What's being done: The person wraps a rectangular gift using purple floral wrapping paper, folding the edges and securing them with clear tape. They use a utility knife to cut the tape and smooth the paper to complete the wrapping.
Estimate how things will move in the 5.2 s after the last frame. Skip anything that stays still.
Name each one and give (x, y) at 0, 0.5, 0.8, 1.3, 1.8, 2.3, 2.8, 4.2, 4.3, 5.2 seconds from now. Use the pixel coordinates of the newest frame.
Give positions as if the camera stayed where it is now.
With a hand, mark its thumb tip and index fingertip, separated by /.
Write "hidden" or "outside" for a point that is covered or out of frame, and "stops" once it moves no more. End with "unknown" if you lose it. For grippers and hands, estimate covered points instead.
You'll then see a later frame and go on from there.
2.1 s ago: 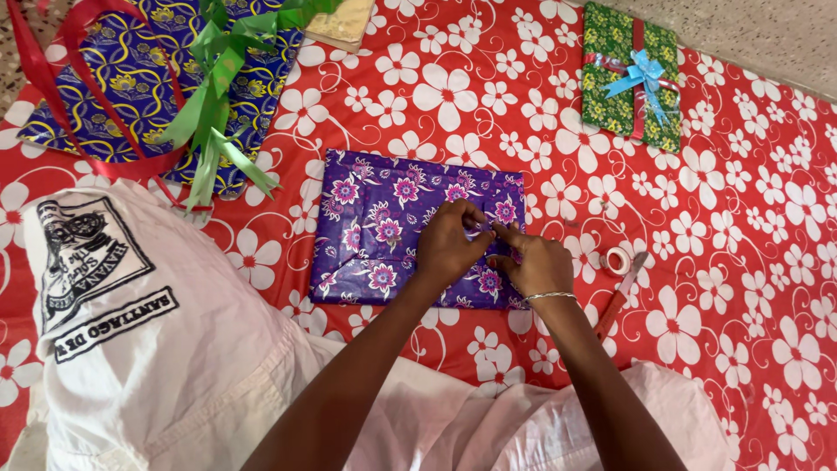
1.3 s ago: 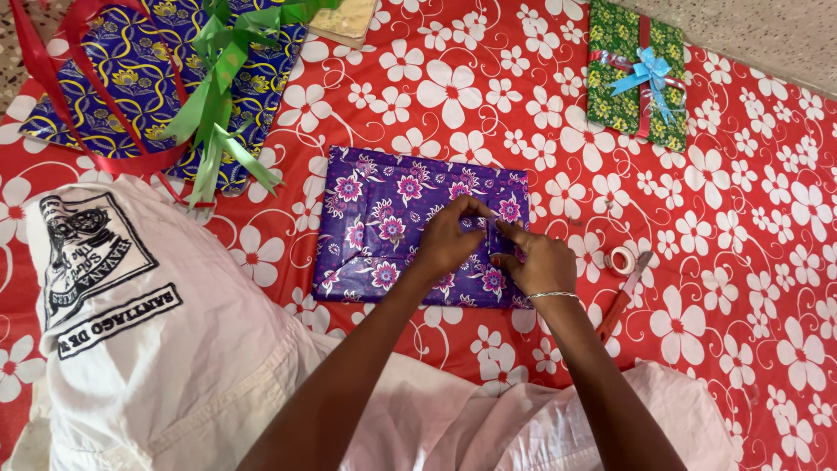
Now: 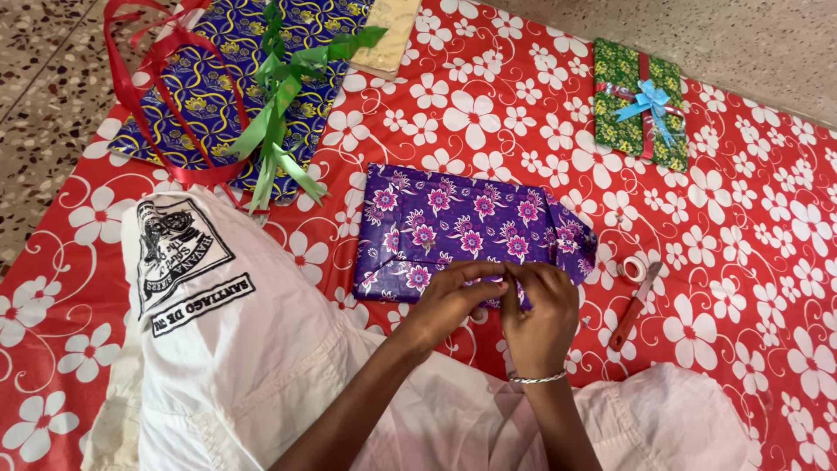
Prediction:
piece of clear tape: (507, 277) (510, 279) (513, 279) (522, 278) (523, 278) (521, 279) (523, 281) (516, 288) (517, 287) (572, 267)
right hand: (507, 279)/(512, 264) (527, 274)/(520, 263) (533, 273)/(525, 264) (578, 283)/(545, 254) (534, 281)/(550, 254) (538, 278)/(553, 257) (544, 276)/(548, 266) (525, 296)/(526, 284) (528, 293)/(529, 279) (571, 278)/(579, 261)

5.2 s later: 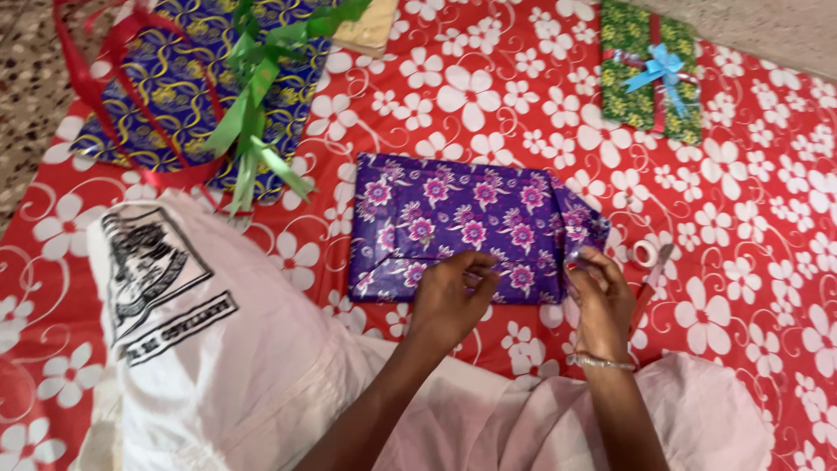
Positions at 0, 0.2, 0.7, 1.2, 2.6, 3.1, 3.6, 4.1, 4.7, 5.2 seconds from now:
piece of clear tape: (575, 256) (598, 249) (603, 235) (550, 229) (546, 222) (549, 226) (541, 222) (535, 226) (532, 225) (525, 228)
left hand: (496, 275)/(495, 261) (479, 263)/(481, 252) (475, 217)/(461, 178) (497, 231)/(493, 186) (508, 247)/(499, 191) (510, 249)/(500, 193) (506, 247)/(510, 208) (503, 246)/(511, 208) (503, 245)/(511, 210) (498, 248)/(520, 220)
right hand: (575, 268)/(583, 249) (587, 252)/(620, 236) (580, 235)/(634, 213) (545, 238)/(583, 213) (532, 235)/(574, 223) (543, 233)/(575, 228) (528, 230)/(559, 227) (525, 233)/(548, 233) (524, 229)/(550, 232) (514, 244)/(532, 239)

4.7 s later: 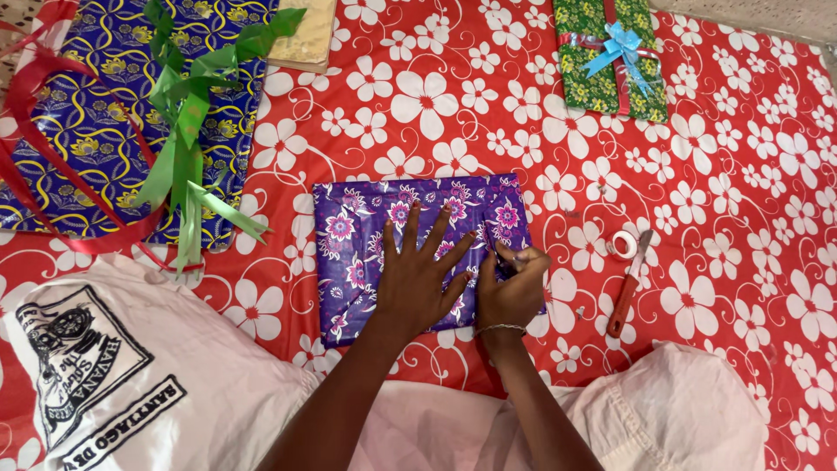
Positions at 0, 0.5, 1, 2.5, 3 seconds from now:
left hand: (469, 274)/(473, 234) (464, 275)/(484, 243) (464, 278)/(483, 247) (469, 278)/(486, 246) (470, 277)/(479, 235)
right hand: (489, 252)/(517, 255) (481, 270)/(499, 264) (505, 269)/(516, 248) (502, 240)/(515, 217) (500, 239)/(522, 215)

